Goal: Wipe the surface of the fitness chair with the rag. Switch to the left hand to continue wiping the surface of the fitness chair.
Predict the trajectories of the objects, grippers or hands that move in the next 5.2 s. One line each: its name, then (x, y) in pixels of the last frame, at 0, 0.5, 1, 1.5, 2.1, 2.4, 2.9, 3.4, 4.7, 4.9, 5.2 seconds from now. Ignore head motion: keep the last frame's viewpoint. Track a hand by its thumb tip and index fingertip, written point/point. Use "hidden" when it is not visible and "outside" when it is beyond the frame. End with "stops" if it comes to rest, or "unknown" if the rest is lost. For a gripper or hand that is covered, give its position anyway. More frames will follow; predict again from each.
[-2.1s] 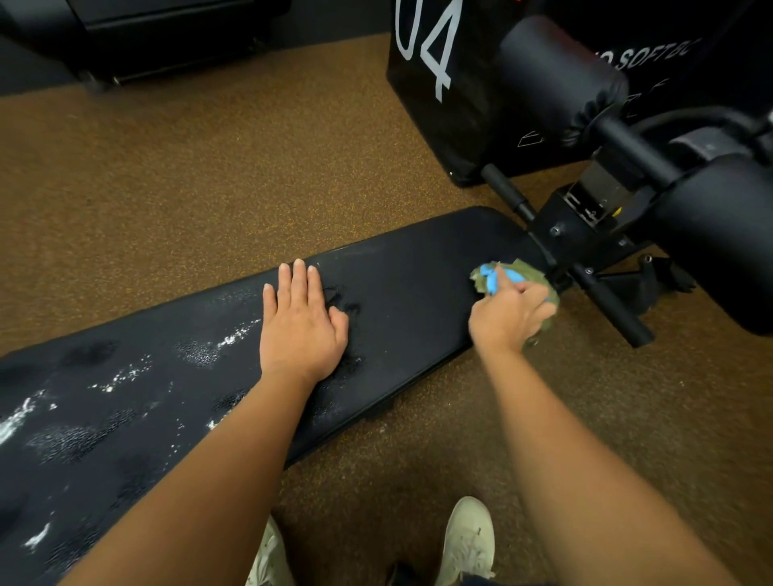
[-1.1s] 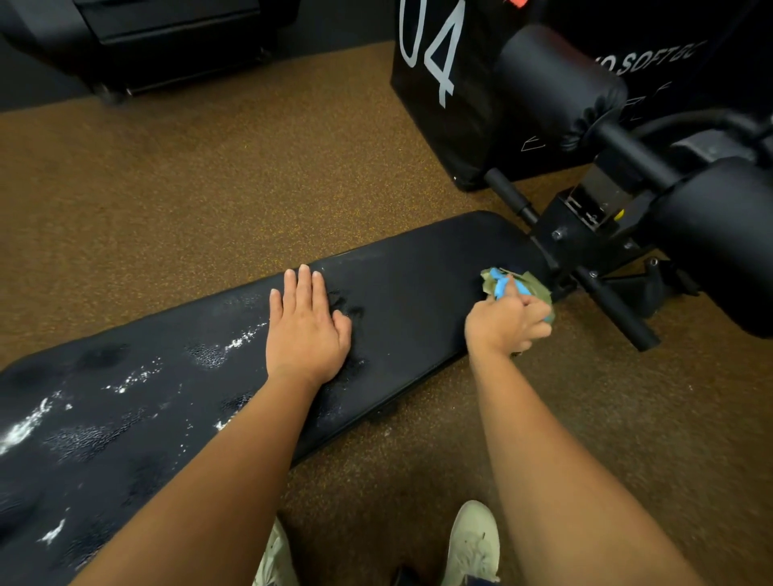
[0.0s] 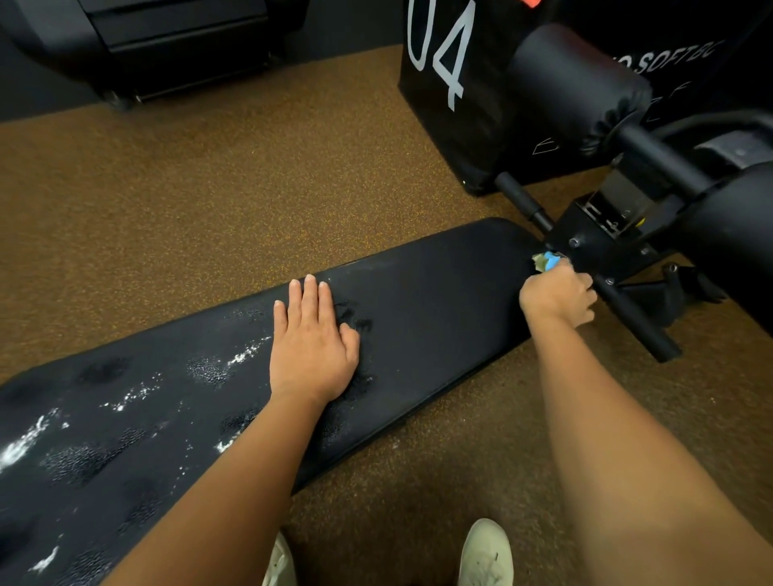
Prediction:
blue and olive green rag: (552, 265) (536, 234) (452, 230) (423, 239) (382, 253) (394, 252) (373, 263) (388, 276) (305, 323) (307, 320) (303, 315)
left hand: (344, 322)/(319, 281) (344, 319)/(314, 278) (344, 318)/(313, 277) (344, 319)/(313, 279) (343, 319)/(314, 279) (343, 319)/(314, 279) (343, 321)/(313, 282) (343, 321)/(315, 281) (340, 355)/(316, 331) (362, 321)/(341, 290) (346, 311)/(318, 277)
right hand: (543, 279)/(563, 268) (522, 228)/(528, 220) (415, 229)/(420, 229) (387, 239)/(396, 242) (358, 282)/(339, 255) (366, 268)/(351, 240) (357, 293)/(335, 267) (400, 295)/(366, 272) (353, 360)/(370, 318) (354, 357)/(365, 309) (358, 352)/(368, 313)

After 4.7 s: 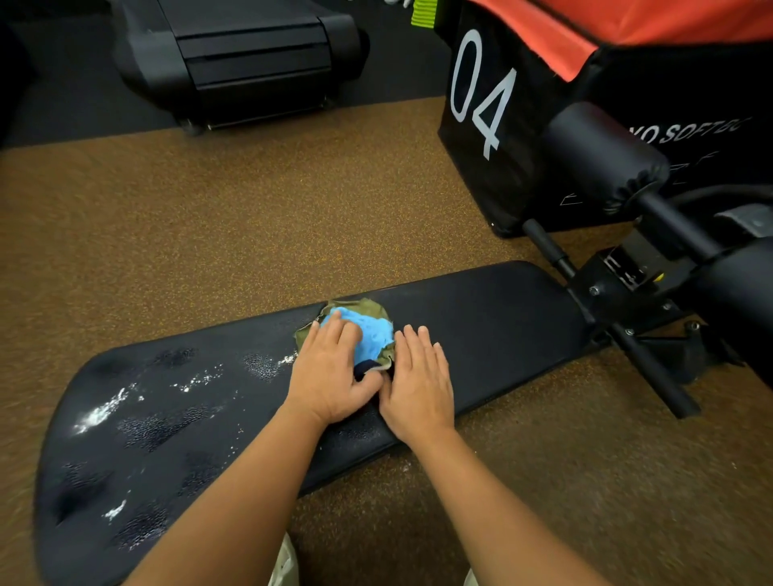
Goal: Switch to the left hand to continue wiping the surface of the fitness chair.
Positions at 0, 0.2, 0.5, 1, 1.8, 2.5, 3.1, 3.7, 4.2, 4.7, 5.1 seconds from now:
blue and olive green rag: (349, 335) (350, 333) (345, 329) (344, 316) (361, 295) (364, 314) (321, 303) (321, 315) (362, 312) (330, 309) (340, 317)
left hand: (377, 366)/(356, 344) (399, 339)/(380, 310) (383, 329)/(361, 297) (375, 326)/(359, 295) (381, 304)/(380, 284) (374, 344)/(383, 322) (336, 325)/(331, 301) (362, 349)/(346, 324) (382, 334)/(385, 299) (344, 325)/(342, 292) (343, 337)/(349, 304)
right hand: (386, 373)/(403, 338) (389, 369)/(400, 329) (392, 366)/(402, 334) (390, 366)/(402, 327) (389, 365)/(420, 326) stops

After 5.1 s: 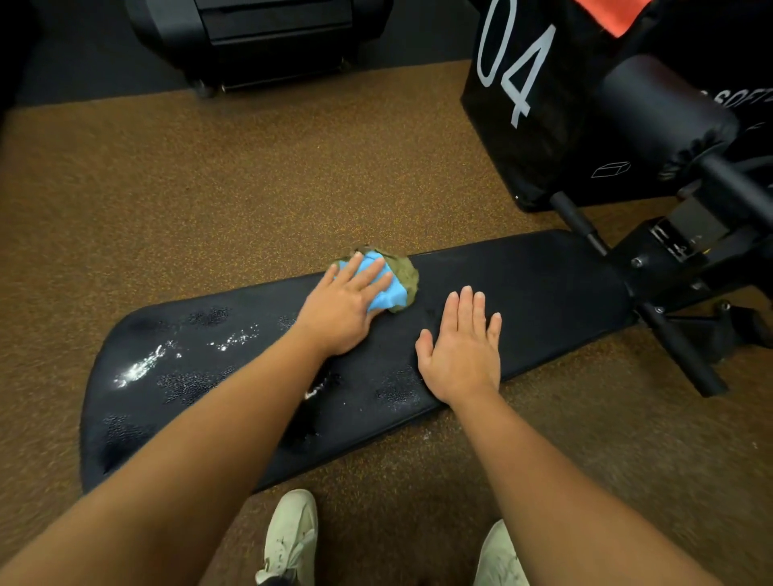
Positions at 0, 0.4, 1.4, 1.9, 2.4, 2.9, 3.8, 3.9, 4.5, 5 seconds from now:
blue and olive green rag: (376, 282) (389, 285) (316, 272) (388, 258) (400, 260) (410, 258) (381, 263) (353, 266) (376, 263) (299, 271)
left hand: (378, 302)/(384, 268) (395, 312)/(399, 277) (322, 268)/(311, 268) (403, 252)/(391, 252) (415, 256)/(411, 239) (423, 268)/(427, 244) (388, 267)/(390, 250) (357, 265)/(350, 260) (387, 263)/(377, 257) (310, 266)/(297, 273)

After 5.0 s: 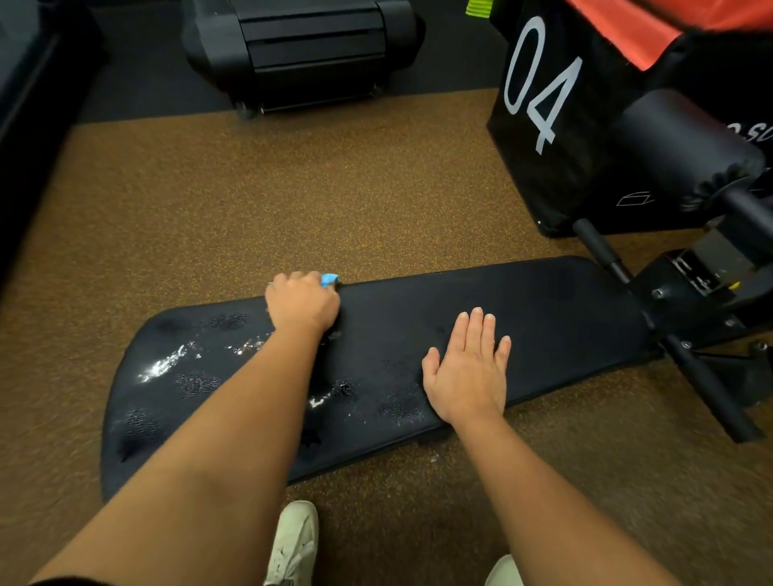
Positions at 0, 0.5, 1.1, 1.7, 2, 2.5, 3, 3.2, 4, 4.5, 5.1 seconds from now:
blue and olive green rag: (316, 283) (313, 288) (320, 298) (320, 307) (306, 296) (315, 300) (365, 320) (358, 316) (367, 329) (372, 333) (355, 319)
left hand: (326, 279)/(315, 285) (319, 289)/(307, 290) (341, 311)/(334, 293) (349, 325)/(333, 291) (325, 311)/(312, 278) (337, 320)/(327, 287) (394, 339)/(387, 303) (380, 332)/(378, 298) (400, 356)/(379, 311) (392, 352)/(387, 307) (368, 339)/(363, 295)

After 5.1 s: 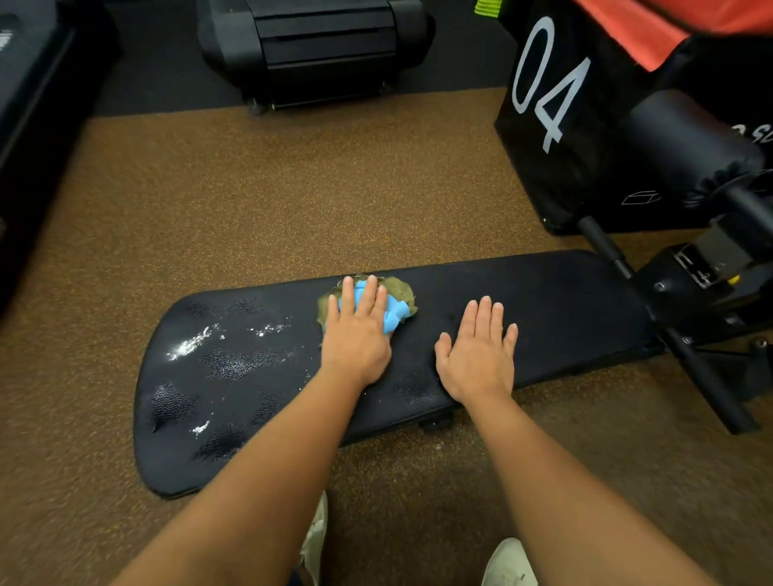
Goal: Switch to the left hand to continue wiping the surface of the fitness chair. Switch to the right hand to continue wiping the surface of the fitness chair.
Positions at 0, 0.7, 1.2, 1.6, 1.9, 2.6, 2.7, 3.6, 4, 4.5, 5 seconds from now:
blue and olive green rag: (370, 306) (393, 336) (405, 346) (410, 354) (409, 355) (471, 335) (442, 347) (494, 336) (494, 321) (455, 329) (462, 334)
left hand: (382, 325)/(377, 283) (393, 361)/(411, 320) (433, 375)/(425, 333) (371, 407)/(348, 341) (335, 382)/(313, 339) (337, 379)/(315, 335) stops
right hand: (447, 332)/(478, 300) (448, 334)/(478, 301) (448, 309)/(455, 289) (367, 381)/(371, 349) (381, 383)/(383, 355) (448, 343)/(460, 325) (420, 356)/(431, 340) (444, 351)/(479, 317) (468, 337)/(485, 319) (430, 354)/(432, 326) (434, 359)/(439, 333)

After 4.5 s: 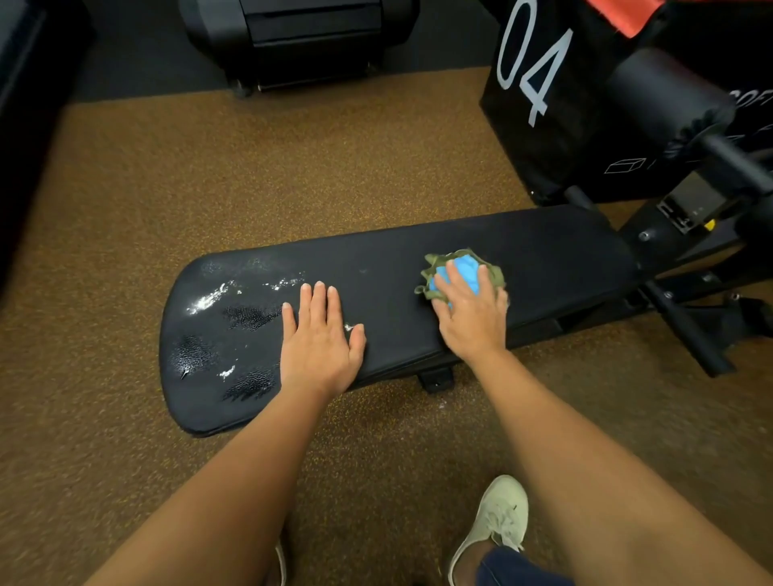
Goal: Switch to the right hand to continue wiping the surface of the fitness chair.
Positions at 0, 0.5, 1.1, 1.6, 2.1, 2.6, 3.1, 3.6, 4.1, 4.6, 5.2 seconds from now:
blue and olive green rag: (460, 275) (467, 280) (499, 264) (481, 266) (447, 306) (437, 296) (454, 311) (482, 320) (478, 304) (425, 294) (522, 267)
left hand: (358, 322)/(328, 285) (359, 322)/(327, 285) (360, 322)/(327, 284) (359, 321)/(327, 285) (359, 322)/(327, 284) (359, 323)/(328, 285) (361, 322)/(328, 284) (360, 324)/(328, 286) (360, 323)/(328, 284) (349, 326)/(327, 288) (318, 325)/(299, 287)
right hand: (438, 300)/(438, 275) (442, 303)/(445, 281) (481, 279)/(491, 260) (451, 284)/(461, 266) (418, 330)/(427, 315) (416, 322)/(423, 312) (416, 333)/(436, 310) (446, 321)/(480, 317) (439, 306)/(474, 294) (409, 325)/(420, 303) (498, 278)/(521, 274)

